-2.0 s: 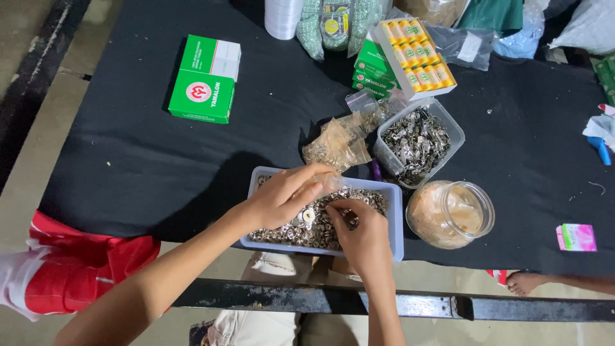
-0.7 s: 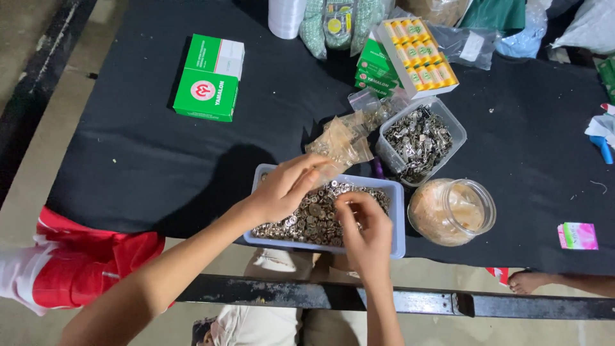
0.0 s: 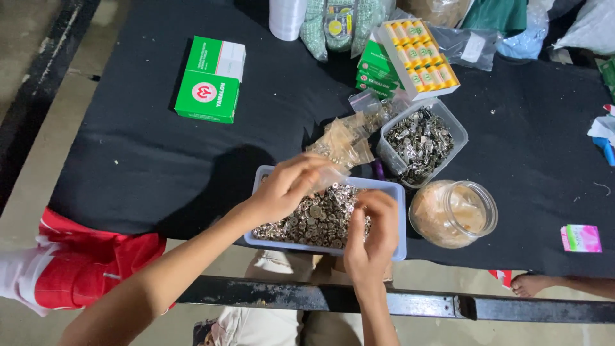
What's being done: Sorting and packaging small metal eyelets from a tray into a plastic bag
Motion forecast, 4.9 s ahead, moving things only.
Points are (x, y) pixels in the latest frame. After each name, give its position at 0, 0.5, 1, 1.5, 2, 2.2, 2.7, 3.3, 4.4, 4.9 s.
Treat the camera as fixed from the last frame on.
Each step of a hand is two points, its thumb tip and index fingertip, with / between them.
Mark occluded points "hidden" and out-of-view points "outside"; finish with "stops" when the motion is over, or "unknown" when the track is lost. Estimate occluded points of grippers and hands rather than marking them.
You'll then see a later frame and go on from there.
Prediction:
small clear plastic zip bag: (325, 177) (292, 146) (308, 162) (315, 195) (315, 193) (316, 186) (318, 197) (319, 203) (306, 167) (300, 155)
left hand: (318, 174)/(334, 167) (278, 140)/(296, 135) (327, 187)/(320, 146) (332, 210)/(335, 199) (331, 205)/(338, 192) (333, 190)/(343, 177) (333, 218)/(338, 190) (332, 231)/(342, 195) (320, 176)/(312, 158) (317, 160)/(315, 136)
right hand: (360, 210)/(356, 204) (271, 235)/(270, 218) (321, 216)/(321, 203) (345, 203)/(338, 191) (336, 209)/(337, 193) (351, 205)/(354, 188) (341, 210)/(349, 191) (337, 212)/(345, 197) (325, 204)/(329, 190) (320, 218)/(319, 211)

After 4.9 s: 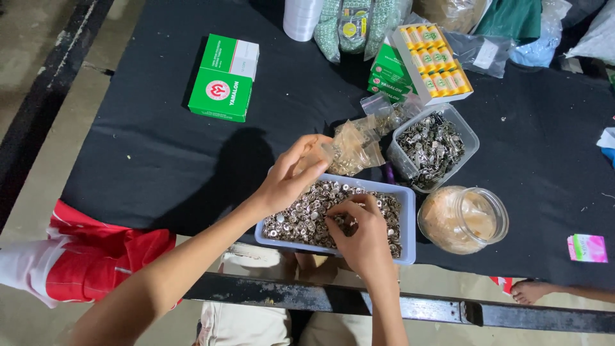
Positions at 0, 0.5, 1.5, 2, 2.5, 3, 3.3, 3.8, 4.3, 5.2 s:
small clear plastic zip bag: (315, 157) (317, 162) (334, 198) (333, 197) (321, 161) (330, 166) (330, 170) (328, 190) (329, 196) (330, 204)
left hand: (332, 161)/(330, 138) (338, 177)/(332, 144) (335, 217)/(356, 191) (336, 217)/(357, 186) (329, 163)/(326, 190) (336, 173)/(348, 168) (338, 175)/(349, 170) (340, 205)/(342, 179) (329, 209)/(344, 192) (346, 223)/(338, 206)
right hand: (331, 219)/(329, 212) (334, 217)/(332, 211) (357, 205)/(356, 203) (359, 208)/(357, 196) (342, 221)/(353, 206) (380, 215)/(376, 197) (359, 214)/(354, 197) (345, 213)/(349, 199) (349, 217)/(348, 200) (353, 214)/(349, 201)

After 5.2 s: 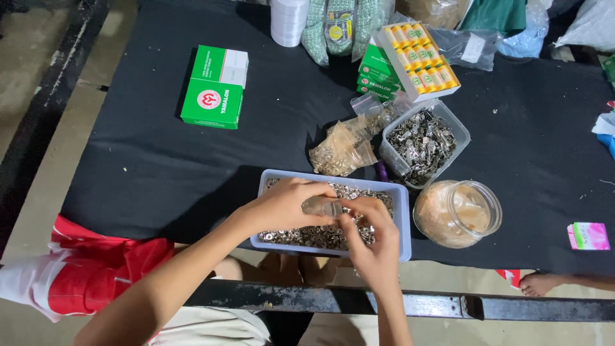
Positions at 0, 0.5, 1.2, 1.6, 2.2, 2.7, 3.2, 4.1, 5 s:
small clear plastic zip bag: (321, 207) (321, 197) (318, 192) (315, 194) (316, 199) (319, 203) (317, 211) (317, 211) (288, 165)
left hand: (337, 224)/(329, 207) (328, 211)/(324, 196) (329, 204)/(337, 182) (331, 204)/(340, 181) (331, 214)/(330, 196) (330, 221)/(337, 196) (319, 226)/(334, 207) (318, 227)/(336, 206) (286, 159)/(300, 141)
right hand: (343, 215)/(338, 202) (347, 210)/(352, 196) (326, 224)/(336, 200) (337, 213)/(336, 204) (337, 213)/(337, 211) (339, 217)/(345, 212) (329, 221)/(338, 210) (328, 222)/(336, 218) (279, 229)/(276, 222)

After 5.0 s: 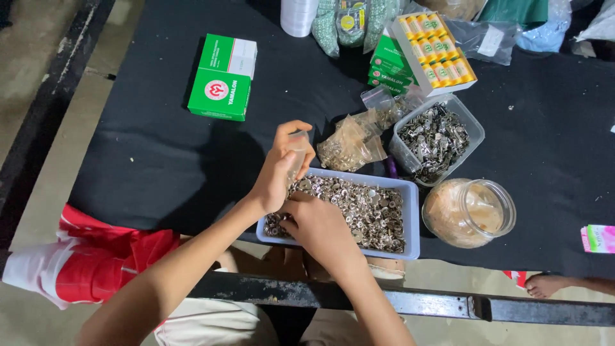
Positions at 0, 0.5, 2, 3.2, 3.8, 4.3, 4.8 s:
small clear plastic zip bag: (297, 157) (331, 196) (315, 180) (330, 203) (334, 183) (330, 190) (327, 192)
left hand: (296, 151)/(309, 133) (344, 207)/(352, 181) (334, 207)/(326, 182) (339, 223)/(351, 196) (339, 190)/(346, 174) (345, 201)/(352, 182) (343, 206)/(345, 197)
right hand: (287, 222)/(284, 215) (353, 206)/(358, 194) (348, 215)/(342, 208) (349, 215)/(346, 204) (376, 198)/(374, 187) (363, 204)/(365, 190) (345, 211)/(346, 202)

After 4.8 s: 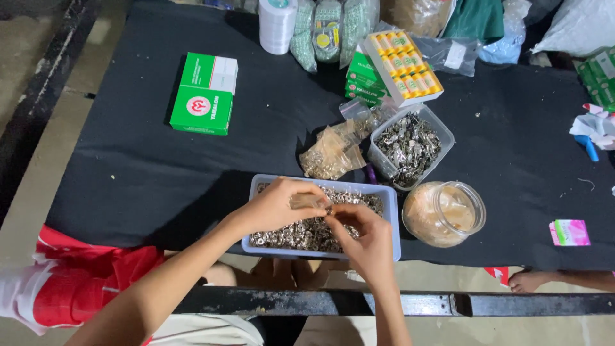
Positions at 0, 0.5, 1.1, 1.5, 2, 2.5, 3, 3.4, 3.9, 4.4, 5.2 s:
small clear plastic zip bag: (309, 201) (317, 212) (316, 211) (318, 202) (331, 197) (314, 171) (294, 155) (300, 158) (307, 169) (313, 186) (317, 185)
left hand: (325, 214)/(327, 205) (328, 228)/(338, 199) (329, 227)/(341, 199) (329, 211)/(335, 192) (322, 213)/(332, 185) (315, 190)/(311, 162) (298, 170)/(291, 160) (300, 171)/(290, 164) (305, 183)/(308, 150) (323, 202)/(320, 170) (323, 195)/(318, 181)
right hand: (327, 219)/(328, 210) (350, 219)/(348, 210) (344, 213)/(339, 206) (337, 212)/(337, 207) (353, 204)/(352, 201) (330, 218)/(330, 198) (289, 225)/(297, 194) (295, 239)/(294, 228) (344, 227)/(336, 204) (331, 222)/(333, 206) (341, 209)/(342, 197)

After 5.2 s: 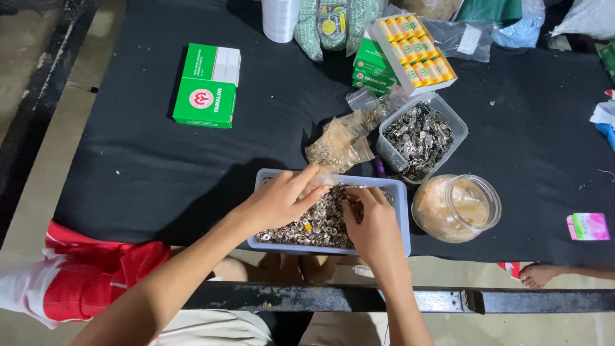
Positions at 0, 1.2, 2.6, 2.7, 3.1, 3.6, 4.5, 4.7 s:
small clear plastic zip bag: (322, 181) (316, 208) (314, 203) (313, 203) (312, 220) (308, 209) stops
left hand: (328, 192)/(323, 177) (334, 219)/(332, 208) (318, 213)/(321, 195) (319, 214)/(322, 196) (310, 227)/(328, 213) (302, 215)/(314, 209) (316, 209)/(323, 211) (318, 211)/(323, 212)
right hand: (347, 204)/(348, 192) (339, 211)/(332, 207) (346, 208)/(337, 198) (346, 209)/(339, 194) (364, 208)/(352, 204) (362, 217)/(359, 211) (339, 213)/(338, 210) (336, 213)/(336, 210)

